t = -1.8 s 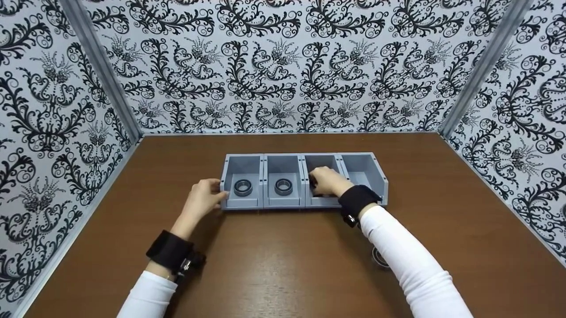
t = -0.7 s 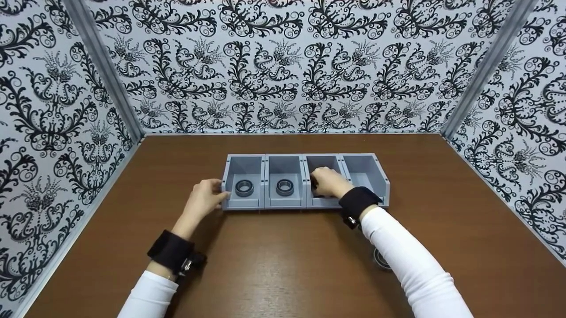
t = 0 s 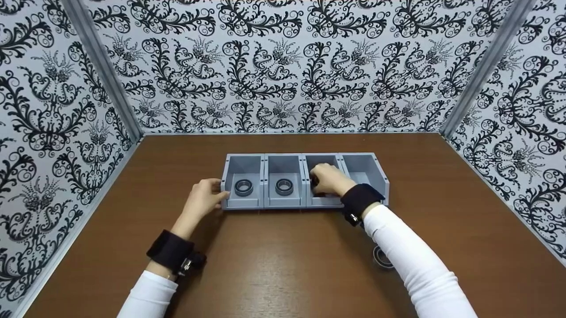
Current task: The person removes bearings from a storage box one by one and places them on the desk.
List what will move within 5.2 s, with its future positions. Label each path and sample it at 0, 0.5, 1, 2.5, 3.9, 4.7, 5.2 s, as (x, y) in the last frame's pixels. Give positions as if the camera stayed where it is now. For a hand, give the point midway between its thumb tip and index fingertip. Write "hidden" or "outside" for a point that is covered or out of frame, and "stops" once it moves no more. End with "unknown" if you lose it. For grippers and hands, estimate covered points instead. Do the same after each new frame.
black and steel ring bearing: (317, 181) (318, 178) (318, 176) (321, 168) (324, 171) (327, 179) (330, 187)
right hand: (319, 189) (321, 185) (317, 182) (318, 174) (319, 177) (323, 185) (326, 194)

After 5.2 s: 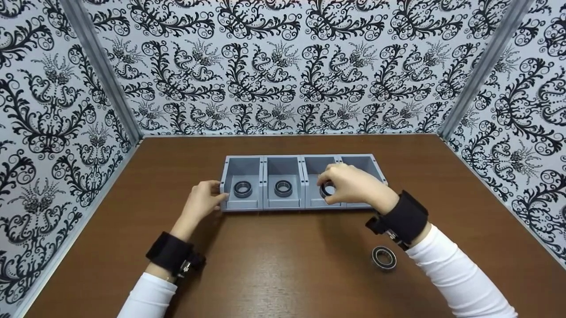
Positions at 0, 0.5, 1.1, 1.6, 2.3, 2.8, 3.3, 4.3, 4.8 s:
black and steel ring bearing: (329, 188) (331, 197) (334, 210) (336, 221) (336, 236) (336, 245) (334, 253) (334, 259) (333, 259)
right hand: (325, 195) (327, 204) (330, 218) (332, 228) (333, 244) (335, 254) (331, 261) (329, 267) (329, 268)

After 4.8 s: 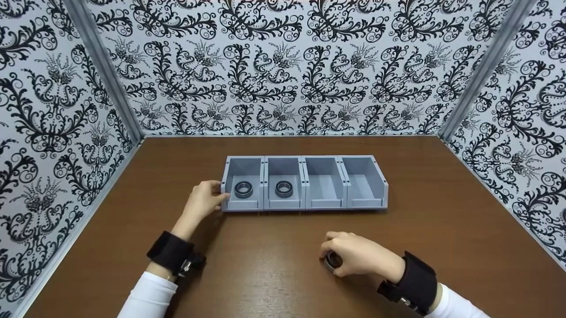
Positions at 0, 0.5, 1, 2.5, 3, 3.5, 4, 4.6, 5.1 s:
right hand: (329, 268) (329, 268) (328, 269) (358, 226) (374, 210) (387, 197) (389, 194) (383, 194) (380, 193)

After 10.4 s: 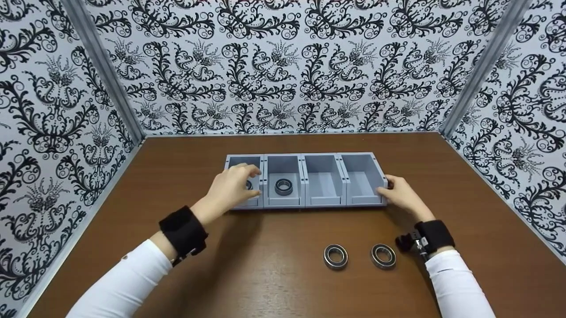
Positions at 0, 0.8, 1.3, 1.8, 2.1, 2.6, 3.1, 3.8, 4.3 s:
left hand: (263, 186) (283, 185) (290, 184) (292, 182) (292, 182) (291, 186) stops

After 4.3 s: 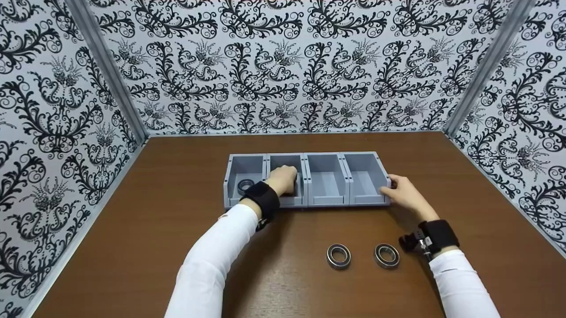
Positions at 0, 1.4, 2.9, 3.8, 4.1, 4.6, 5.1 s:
black and steel ring bearing: (292, 184) (293, 180) (295, 169) (294, 168) (294, 170) (293, 173) (291, 178)

